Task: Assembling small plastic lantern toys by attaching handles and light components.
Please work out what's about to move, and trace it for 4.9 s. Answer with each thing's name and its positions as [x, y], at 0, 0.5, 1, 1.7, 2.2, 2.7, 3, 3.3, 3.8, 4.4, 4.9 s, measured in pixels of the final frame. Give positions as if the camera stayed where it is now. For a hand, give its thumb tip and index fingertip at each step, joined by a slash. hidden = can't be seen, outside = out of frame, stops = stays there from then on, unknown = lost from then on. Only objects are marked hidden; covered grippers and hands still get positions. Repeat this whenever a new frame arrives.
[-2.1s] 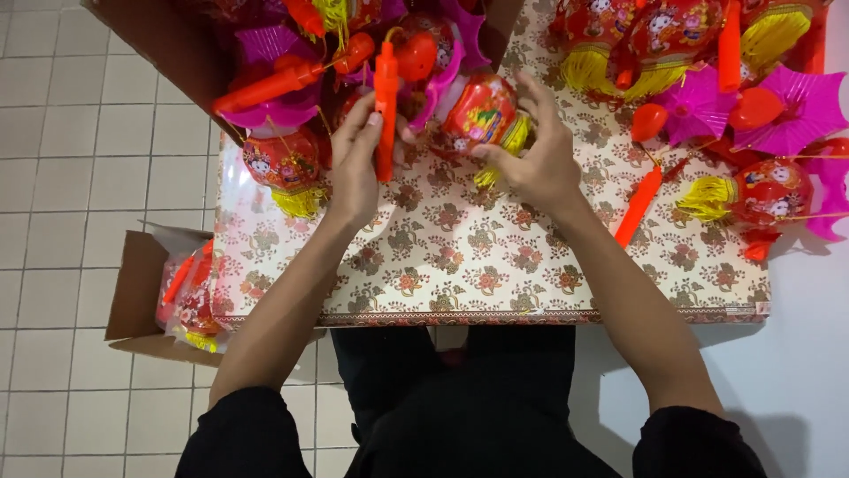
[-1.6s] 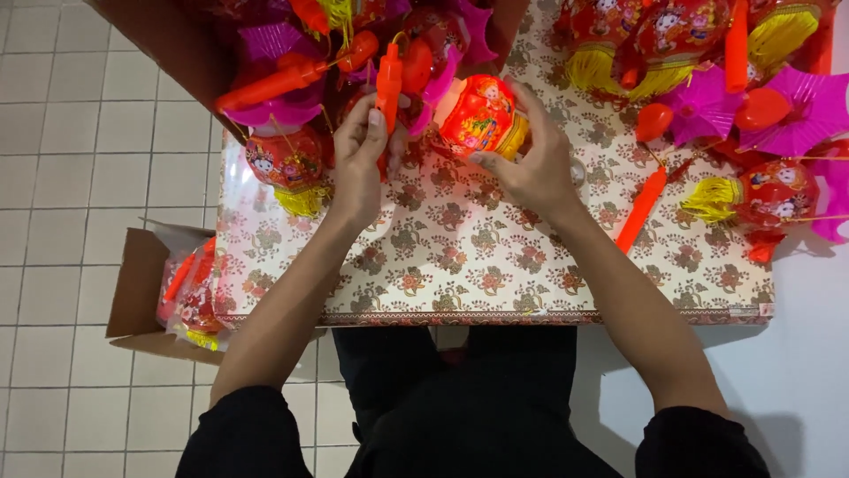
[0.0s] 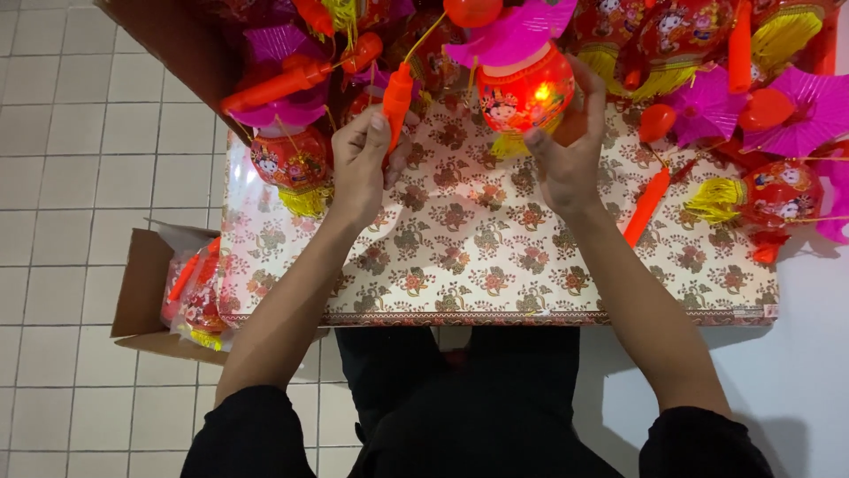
red toy lantern with magenta roof and yellow tassel: [521, 80] [509, 81] [496, 90] [500, 87] [487, 93] [491, 101] [495, 108] [492, 110] [488, 121] stops
orange plastic lantern handle: [394, 109] [409, 104] [408, 105] [406, 107] [414, 106] [420, 106] [429, 118] [431, 114] [445, 137] [472, 166] [449, 178]
left hand: [380, 120]/[403, 142] [405, 121]/[419, 101] [394, 121]/[426, 125] [394, 119]/[423, 128] [408, 122]/[427, 112] [410, 124]/[427, 132] [427, 133]/[439, 119] [422, 129]/[437, 131] [445, 154]/[452, 132] [463, 184]/[473, 159] [441, 159]/[435, 189]
right hand: [531, 130]/[570, 60] [497, 125]/[551, 66] [485, 136]/[536, 77] [536, 107]/[532, 84] [480, 142]/[529, 78] [484, 144]/[522, 79] [481, 154]/[527, 81] [480, 156]/[521, 82] [523, 131]/[529, 110] [467, 171]/[476, 154] [461, 186]/[469, 162]

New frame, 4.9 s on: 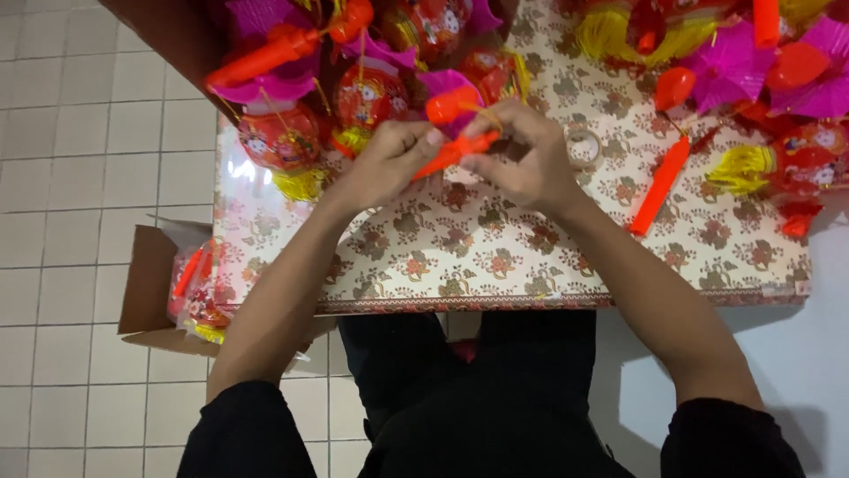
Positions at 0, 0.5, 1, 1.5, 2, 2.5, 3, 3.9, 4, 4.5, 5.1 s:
orange plastic lantern handle: [448, 154] [458, 132] [462, 135] [466, 137] [450, 161] [433, 161] [433, 161] [404, 107] [407, 108] [430, 112] [438, 116]
blue and white battery: hidden hidden hidden hidden [476, 130] [461, 128] [548, 83] [586, 145] stops
left hand: [440, 133]/[435, 167] [460, 142]/[457, 116] [467, 152]/[455, 130] [476, 159]/[472, 133] [455, 139]/[476, 146] [444, 128]/[458, 159] [446, 140]/[458, 165] [458, 135]/[468, 128] [451, 130]/[465, 134] [431, 111]/[429, 92] [445, 124]/[442, 97]
right hand: [462, 161]/[470, 136] [476, 128]/[481, 108] [481, 124]/[488, 107] [480, 129]/[485, 88] [499, 117]/[532, 62] [479, 145]/[473, 105] [576, 62]/[569, 62] [479, 134]/[451, 138] [479, 144]/[454, 133] [561, 116]/[560, 113] [547, 152]/[551, 139]

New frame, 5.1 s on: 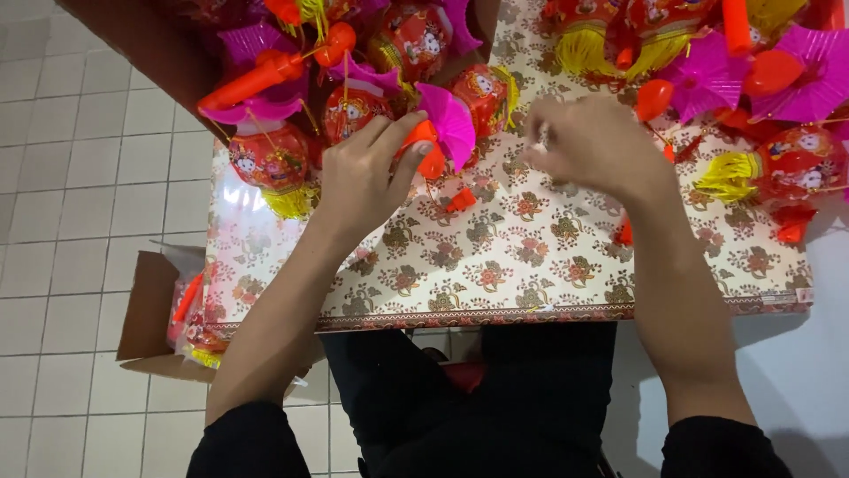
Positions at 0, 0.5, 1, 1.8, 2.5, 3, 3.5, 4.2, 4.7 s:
orange plastic lantern handle: [419, 135] [432, 154] [459, 155] [453, 196] [464, 184] [461, 194] [458, 194] [449, 187] [451, 188]
left hand: [426, 143]/[423, 117] [425, 154]/[440, 146] [439, 160]/[467, 165] [444, 177]/[473, 199] [474, 208]/[477, 171] [462, 207]/[474, 198] [476, 220]/[468, 188] [467, 212]/[466, 178] [461, 207]/[455, 170]
right hand: [531, 168]/[534, 156] [464, 176]/[462, 166] [475, 143]/[469, 122] [471, 171]/[457, 159] [476, 140]/[480, 127] [472, 134]/[453, 133] [465, 154]/[465, 137] [467, 157]/[470, 132] [467, 153]/[471, 132]

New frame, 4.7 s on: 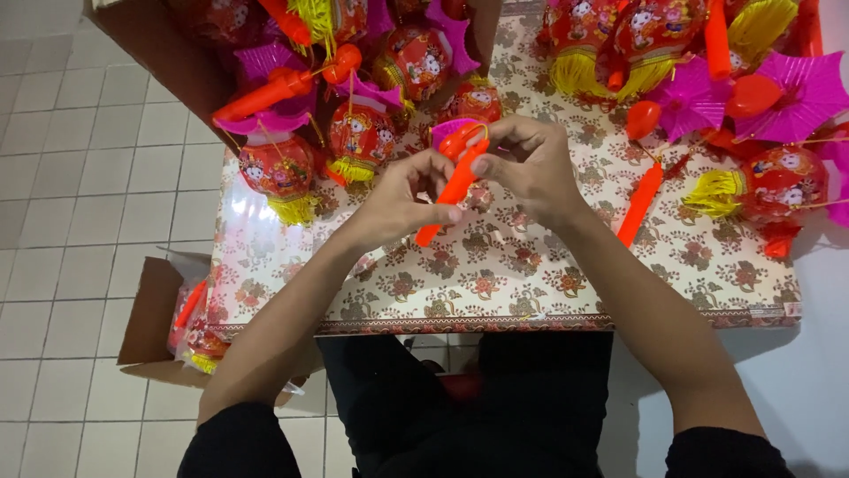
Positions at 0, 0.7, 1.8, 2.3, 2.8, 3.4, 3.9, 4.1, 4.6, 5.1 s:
red toy lantern with magenta roof and yellow tassel: [470, 109] [470, 109] [470, 109] [473, 123] [458, 143] [471, 128] [442, 125] [417, 110] [404, 104] [437, 113]
orange plastic lantern handle: [451, 195] [449, 192] [458, 168] [410, 129] [389, 128] [400, 133] [385, 134] [360, 125] [346, 121] [383, 130]
left hand: [460, 214]/[454, 179] [470, 207]/[474, 189] [451, 180]/[446, 163] [416, 140]/[410, 123] [380, 151]/[414, 122] [454, 173]/[429, 108] [434, 170]/[428, 156] [416, 156]/[411, 142] [396, 149]/[394, 135] [429, 163]/[413, 152]
right hand: [466, 162]/[470, 143] [463, 162]/[467, 142] [448, 176]/[459, 155] [527, 125]/[507, 136] [441, 196]/[462, 104] [471, 157]/[493, 95] [489, 135]/[465, 104] [483, 136]/[472, 125] [463, 154]/[464, 192] [469, 153]/[482, 148]

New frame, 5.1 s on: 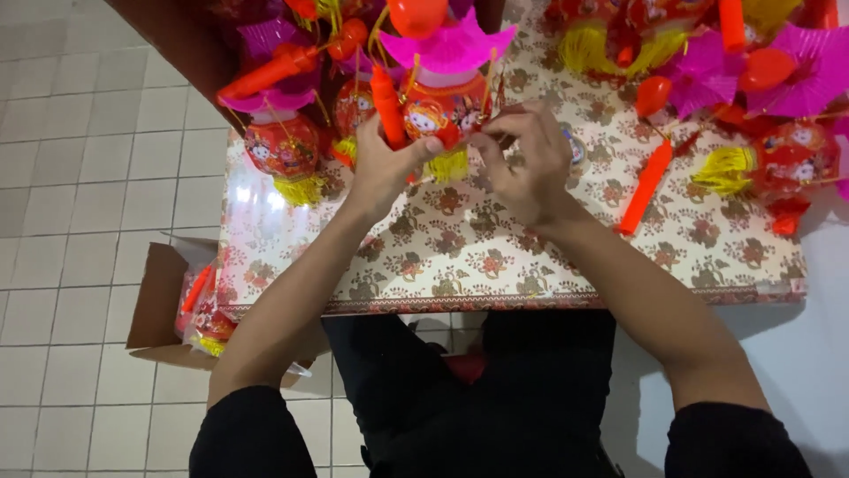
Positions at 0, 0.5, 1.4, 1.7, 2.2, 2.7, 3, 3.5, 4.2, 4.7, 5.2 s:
red toy lantern with magenta roof and yellow tassel: [444, 93] [427, 86] [477, 96] [468, 105] [450, 92] [453, 99] [443, 90] [443, 93] [478, 94] [480, 92] [499, 83]
orange plastic lantern handle: [389, 112] [372, 110] [408, 150] [400, 146] [383, 138] [383, 145] [373, 142] [373, 141] [391, 144] [390, 148] [418, 154]
left hand: [436, 145]/[418, 134] [416, 136]/[402, 121] [448, 173]/[442, 96] [450, 155]/[417, 89] [447, 138]/[404, 84] [448, 151]/[397, 89] [439, 138]/[386, 86] [433, 144]/[392, 81] [450, 148]/[419, 91] [434, 135]/[434, 144] [454, 159]/[457, 146]
right hand: [477, 133]/[489, 128] [476, 146]/[474, 150] [509, 124]/[513, 76] [507, 117]/[496, 77] [469, 148]/[485, 145] [490, 134]/[489, 133] [491, 143]/[472, 148] [464, 159]/[484, 98] [478, 146]/[517, 67] [495, 138]/[521, 66] [531, 125]/[526, 63]

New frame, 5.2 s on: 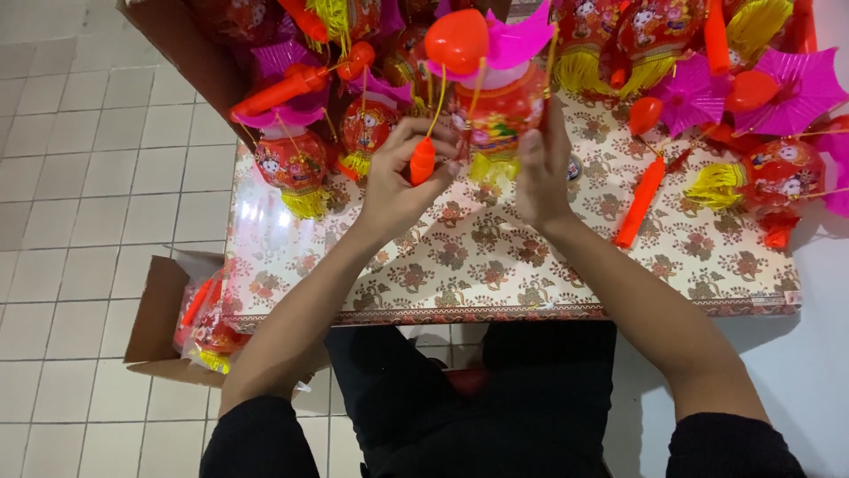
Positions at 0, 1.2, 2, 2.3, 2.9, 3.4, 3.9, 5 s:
red toy lantern with magenta roof and yellow tassel: [499, 96] [461, 139] [436, 113] [421, 102] [413, 99] [408, 95] [409, 96] [483, 103]
orange plastic lantern handle: [422, 162] [404, 161] [387, 144] [375, 139] [368, 136] [363, 133] [364, 134] [402, 150]
left hand: [456, 167]/[458, 155] [455, 193]/[445, 151] [447, 154]/[416, 127] [430, 149]/[397, 109] [431, 134]/[395, 96] [426, 130]/[388, 88] [428, 130]/[391, 88] [457, 158]/[429, 112]
right hand: [529, 134]/[524, 77] [518, 120]/[480, 119] [474, 149]/[483, 143] [462, 153]/[470, 154] [448, 162]/[458, 167] [457, 161]/[467, 163] [459, 175]/[471, 172] [466, 154]/[511, 81]

